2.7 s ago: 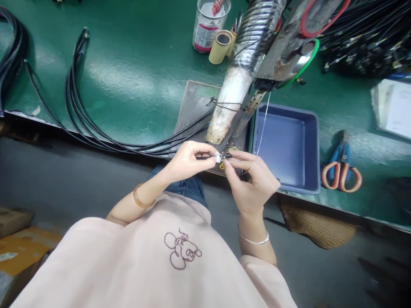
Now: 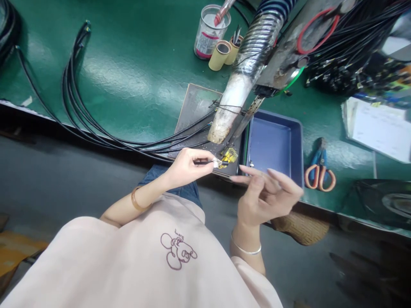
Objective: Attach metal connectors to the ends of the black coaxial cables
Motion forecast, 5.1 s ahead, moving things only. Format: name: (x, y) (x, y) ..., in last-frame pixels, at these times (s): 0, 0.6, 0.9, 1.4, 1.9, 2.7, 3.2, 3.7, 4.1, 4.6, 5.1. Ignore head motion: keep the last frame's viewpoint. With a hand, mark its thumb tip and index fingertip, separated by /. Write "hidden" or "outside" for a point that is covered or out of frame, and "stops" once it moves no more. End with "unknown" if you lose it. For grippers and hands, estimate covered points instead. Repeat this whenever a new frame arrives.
single black coaxial cable: (100, 146) (105, 145) (108, 147) (106, 145) (105, 146) (103, 146) (103, 143) (103, 144) (104, 144) (107, 144) (108, 145)
thin silver solder wire: (251, 141) (261, 129) (262, 128) (263, 127) (261, 131) (261, 134) (259, 133) (252, 139) (267, 127) stops
left hand: (214, 166)/(218, 167) (216, 159)/(219, 161) (216, 158)/(220, 160) (214, 161)/(215, 165) (211, 169)/(212, 174) (209, 171)/(208, 176) (215, 174)/(209, 177) (218, 170)/(210, 171) (217, 161)/(213, 167) (220, 163)/(210, 166) (218, 160)/(214, 158)
right hand: (249, 175)/(260, 169) (224, 162)/(225, 167) (223, 162)/(225, 166) (221, 167)/(221, 174) (223, 171)/(218, 164) (219, 170)/(216, 167) (217, 171)/(216, 176) (238, 172)/(241, 171) (222, 165)/(221, 170) stops

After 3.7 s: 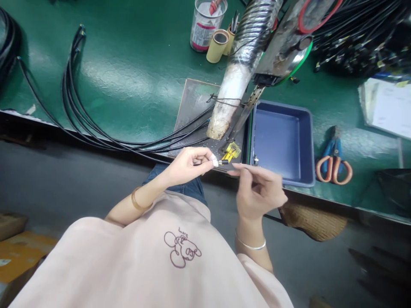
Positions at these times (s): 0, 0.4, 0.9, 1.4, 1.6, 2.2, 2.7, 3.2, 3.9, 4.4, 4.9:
thin silver solder wire: (254, 133) (269, 119) (270, 118) (270, 117) (269, 117) (269, 118) (267, 117) (266, 120) (256, 129) (254, 130) (262, 132)
left hand: (219, 167)/(211, 169) (218, 158)/(214, 164) (221, 160)/(210, 163) (219, 157)/(215, 155) (217, 156)/(216, 156) (217, 155)/(215, 156) (219, 154)/(215, 154) (218, 155)/(215, 154) (217, 163)/(217, 164) (213, 164)/(211, 173) (213, 167)/(212, 174)
right hand: (241, 169)/(243, 167) (223, 161)/(223, 167) (224, 160)/(224, 167) (225, 160)/(226, 166) (225, 160)/(226, 165) (225, 160)/(226, 165) (225, 159)/(226, 164) (224, 159)/(225, 164) (240, 162)/(239, 162) (227, 164)/(223, 168) (229, 168)/(229, 161)

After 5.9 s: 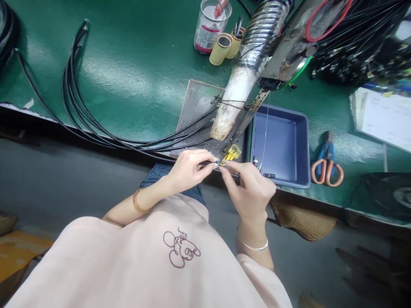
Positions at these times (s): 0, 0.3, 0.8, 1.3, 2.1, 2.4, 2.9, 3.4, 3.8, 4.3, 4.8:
single black coaxial cable: (100, 146) (99, 146) (100, 146) (102, 145) (108, 144) (108, 144) (108, 144) (109, 145) (106, 143) (102, 146) (95, 139)
thin silver solder wire: (266, 131) (258, 132) (255, 134) (267, 121) (267, 122) (264, 122) (266, 122) (265, 121) (261, 128) (270, 143) (283, 139)
left hand: (215, 163)/(214, 169) (213, 164)/(215, 168) (215, 160)/(216, 165) (219, 158)/(217, 161) (222, 157)/(216, 160) (221, 156)/(217, 160) (219, 156)/(218, 160) (218, 158)/(216, 161) (215, 169)/(212, 174) (205, 160)/(206, 163) (200, 129)/(201, 132)
right hand: (222, 166)/(223, 165) (222, 165)/(220, 171) (244, 166)/(246, 163) (228, 162)/(229, 169) (228, 160)/(229, 166) (228, 158)/(229, 164) (227, 158)/(228, 164) (225, 161)/(227, 168) (224, 172)/(226, 178) (258, 195)/(257, 193) (256, 189)/(247, 189)

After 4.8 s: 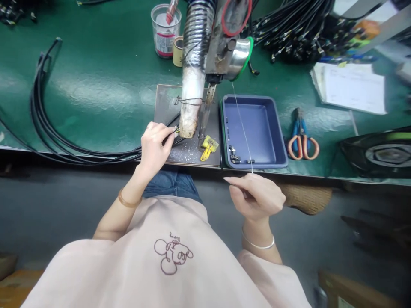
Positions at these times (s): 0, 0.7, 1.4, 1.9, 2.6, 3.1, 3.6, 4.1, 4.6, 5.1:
single black coaxial cable: (67, 163) (72, 164) (78, 163) (79, 163) (78, 161) (80, 162) (77, 161) (68, 165) (71, 166) (68, 164)
thin silver solder wire: (243, 128) (242, 116) (237, 114) (239, 113) (238, 111) (241, 108) (246, 97) (245, 114) (244, 115) (256, 115)
left hand: (174, 132)/(177, 134) (174, 144)/(176, 141) (174, 144)/(176, 144) (174, 145)/(176, 144) (173, 144)/(175, 143) (173, 144)/(175, 143) (173, 144)/(175, 143) (172, 145)/(176, 143) (164, 151)/(158, 138) (155, 137)/(155, 133)
right hand: (231, 180)/(223, 181) (241, 155)/(240, 157) (236, 157)/(234, 164) (238, 157)/(233, 164) (238, 150)/(233, 154) (236, 140)/(228, 137) (232, 126)/(228, 114) (228, 141)/(224, 135) (239, 136)/(237, 134) (252, 149)/(255, 158)

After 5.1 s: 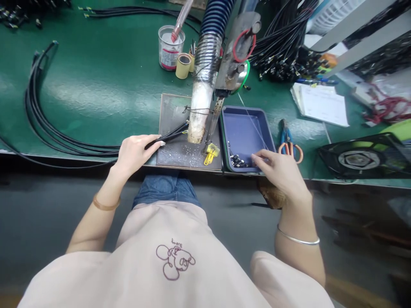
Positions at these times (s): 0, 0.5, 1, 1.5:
single black coaxial cable: (74, 168) (80, 170) (80, 170) (87, 169)
thin silver solder wire: (253, 124) (245, 126) (242, 131) (230, 143)
left hand: (161, 142)/(159, 138) (160, 127)/(157, 134) (158, 135)/(153, 128) (47, 150)/outside
right hand: (250, 154)/(252, 162) (248, 152)/(249, 160) (250, 158)/(249, 162) (207, 193)/(200, 181)

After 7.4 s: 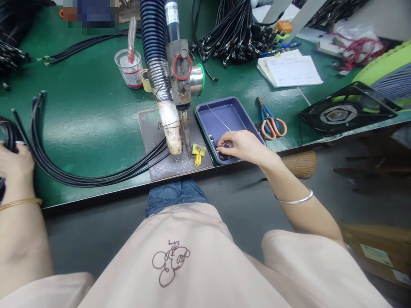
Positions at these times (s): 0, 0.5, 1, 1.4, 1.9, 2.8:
tied bundle of black coaxial cables: hidden hidden outside (33, 217) (49, 266) (119, 243)
right hand: (219, 148)/(219, 149) (216, 139)/(211, 137) (146, 210)/(142, 210) outside (41, 281)/(74, 280) (109, 230)/(128, 222)

